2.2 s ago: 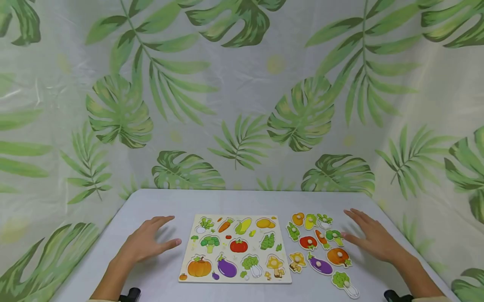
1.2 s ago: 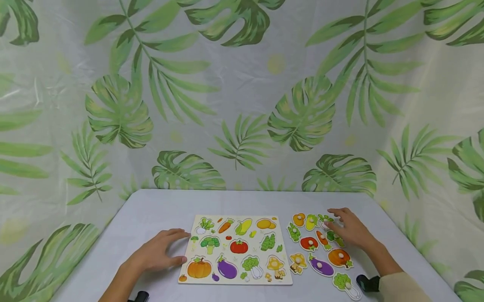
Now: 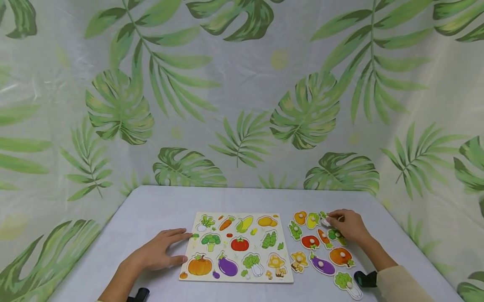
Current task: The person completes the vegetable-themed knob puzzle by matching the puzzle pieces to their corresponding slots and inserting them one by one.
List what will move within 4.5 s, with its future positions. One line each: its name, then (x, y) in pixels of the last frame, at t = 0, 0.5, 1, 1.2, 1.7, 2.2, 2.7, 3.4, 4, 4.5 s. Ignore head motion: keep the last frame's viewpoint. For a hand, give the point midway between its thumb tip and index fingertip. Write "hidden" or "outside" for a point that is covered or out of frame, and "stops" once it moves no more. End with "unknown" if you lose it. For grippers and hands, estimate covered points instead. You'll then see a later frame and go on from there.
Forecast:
white radish puzzle piece: (324, 219) (326, 216) (316, 213) (309, 211) (289, 210) (268, 210) (249, 211) (223, 218) (209, 220) (206, 220)
right hand: (329, 217) (330, 214) (320, 210) (313, 210) (293, 208) (273, 207) (253, 210) (228, 216) (216, 218) (210, 219)

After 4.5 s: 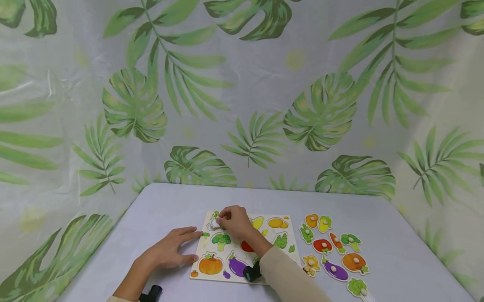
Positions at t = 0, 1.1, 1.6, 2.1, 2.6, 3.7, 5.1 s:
right hand: (221, 218) (217, 223) (218, 222) (224, 220) (232, 217) (263, 218) (321, 225)

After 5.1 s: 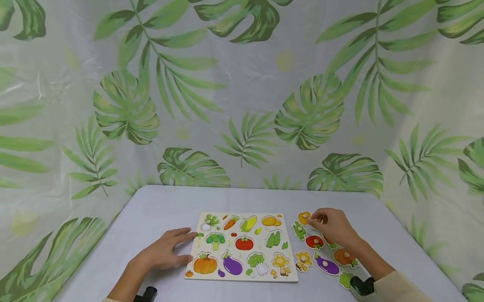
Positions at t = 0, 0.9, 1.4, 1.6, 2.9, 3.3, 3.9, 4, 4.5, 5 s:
orange carrot puzzle piece: (327, 238) (327, 238) (328, 238) (328, 237) (304, 221) (282, 219) (257, 218) (254, 217) (240, 218) (232, 221)
right hand: (312, 221) (325, 235) (328, 237) (329, 238) (305, 221) (284, 217) (259, 216) (255, 216) (243, 216) (236, 217)

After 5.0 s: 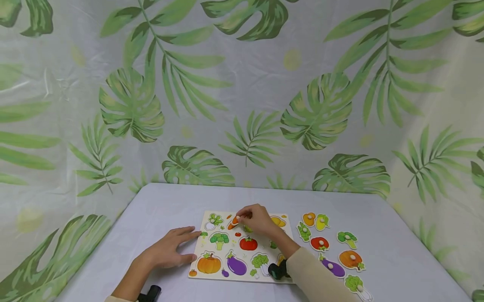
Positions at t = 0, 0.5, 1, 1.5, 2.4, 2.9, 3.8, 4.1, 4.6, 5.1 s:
right hand: (240, 217) (237, 220) (235, 221) (238, 223) (266, 221) (291, 216) (321, 216) (324, 218) stops

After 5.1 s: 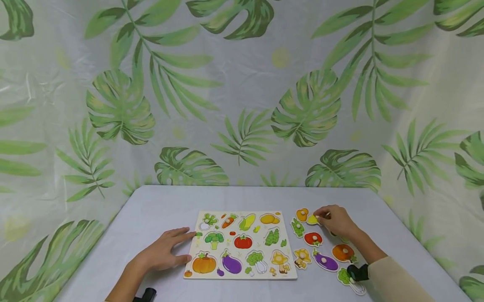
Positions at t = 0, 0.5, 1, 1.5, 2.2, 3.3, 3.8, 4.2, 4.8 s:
yellow corn puzzle piece: (313, 219) (309, 216) (299, 216) (279, 219) (258, 218) (247, 223) stops
right hand: (318, 217) (314, 218) (299, 218) (282, 219) (261, 217) (251, 221) (249, 222) (250, 222) (256, 220)

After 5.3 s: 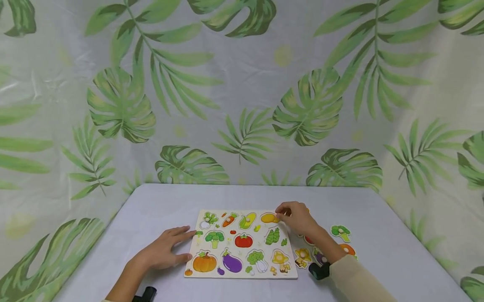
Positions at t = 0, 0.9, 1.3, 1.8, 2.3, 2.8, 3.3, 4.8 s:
golden potato puzzle piece: (303, 214) (303, 214) (303, 215) (305, 216) (306, 213) (302, 210) (292, 209) (269, 217)
right hand: (279, 213) (305, 211) (305, 212) (307, 214) (310, 212) (307, 210) (296, 209) (273, 215)

